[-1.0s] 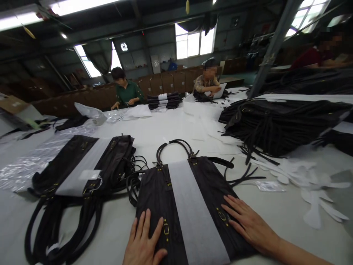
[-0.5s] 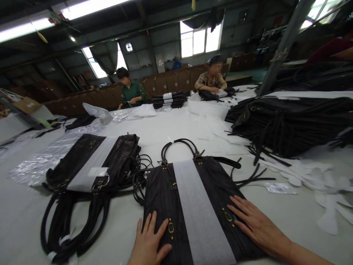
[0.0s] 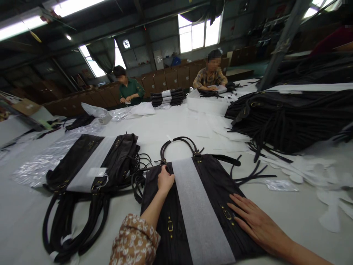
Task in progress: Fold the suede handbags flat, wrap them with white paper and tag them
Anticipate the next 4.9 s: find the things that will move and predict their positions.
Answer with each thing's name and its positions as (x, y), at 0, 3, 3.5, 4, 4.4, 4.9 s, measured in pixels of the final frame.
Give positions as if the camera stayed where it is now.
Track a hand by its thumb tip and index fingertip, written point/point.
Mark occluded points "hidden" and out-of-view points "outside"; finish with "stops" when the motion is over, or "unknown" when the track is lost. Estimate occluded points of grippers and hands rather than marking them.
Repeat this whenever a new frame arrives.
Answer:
dark suede handbag with white paper band: (194, 206) (100, 164) stops
white hang tag with string: (281, 185) (281, 185) (283, 188) (230, 190) (221, 194) (222, 217)
right hand: (236, 219)/(227, 205) (272, 195)/(264, 192) (265, 188)/(262, 191) (251, 192)/(251, 198) (227, 194)/(228, 200) (212, 214)/(202, 196)

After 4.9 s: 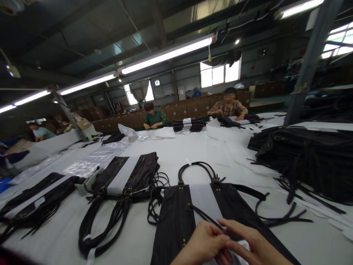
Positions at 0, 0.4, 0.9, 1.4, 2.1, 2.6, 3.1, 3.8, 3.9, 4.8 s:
white hang tag with string: (240, 250) (215, 230) (193, 184) (201, 190) (192, 190) (187, 191) (188, 193) (185, 190) (185, 191) (181, 188)
left hand: (234, 236)/(231, 250) (211, 220)/(210, 234) (181, 181)/(177, 184) (178, 183)/(179, 183) (176, 179)/(175, 180) (176, 174)/(176, 177) (179, 180)/(179, 183) (177, 175)/(177, 178) (177, 176)/(177, 179) (169, 172)/(172, 175)
right hand: (228, 238)/(218, 220) (212, 225)/(212, 233) (190, 180)/(190, 184) (183, 182)/(184, 187) (180, 182)/(179, 184) (177, 178)/(177, 182) (178, 178)/(179, 181) (178, 175)/(179, 180) (178, 174)/(179, 179) (185, 189)/(178, 192)

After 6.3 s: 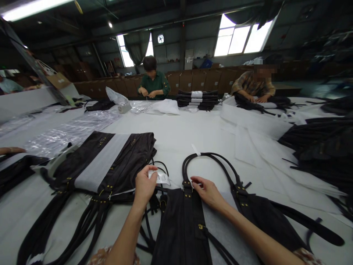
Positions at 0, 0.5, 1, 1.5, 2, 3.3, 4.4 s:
white hang tag with string: (158, 177) (172, 217) (183, 248) (180, 253) (189, 253) (193, 199) (203, 195)
left hand: (157, 173)/(157, 169) (172, 210)/(166, 200) (182, 255)/(179, 237) (183, 254)/(176, 230) (194, 256)/(178, 228) (187, 192)/(184, 199) (201, 194)/(197, 187)
right hand: (193, 182)/(189, 178) (189, 192)/(182, 188) (192, 198)/(186, 194) (199, 212)/(191, 202) (196, 246)/(192, 253) unknown

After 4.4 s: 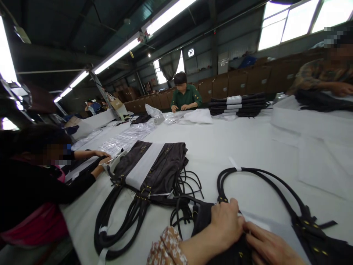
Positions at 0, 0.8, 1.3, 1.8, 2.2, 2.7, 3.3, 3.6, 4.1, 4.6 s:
white hang tag with string: hidden hidden hidden hidden (169, 193) (168, 193) (144, 181) (151, 168) (146, 172) (139, 177)
left hand: (241, 218)/(236, 209) (244, 230)/(236, 205) unknown

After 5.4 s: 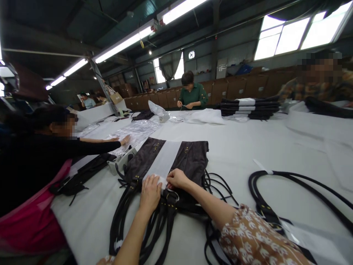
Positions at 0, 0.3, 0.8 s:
left hand: (161, 182)/(160, 176) (160, 184)/(160, 181) outside
right hand: (167, 179)/(167, 183) (234, 181)/(229, 181) unknown

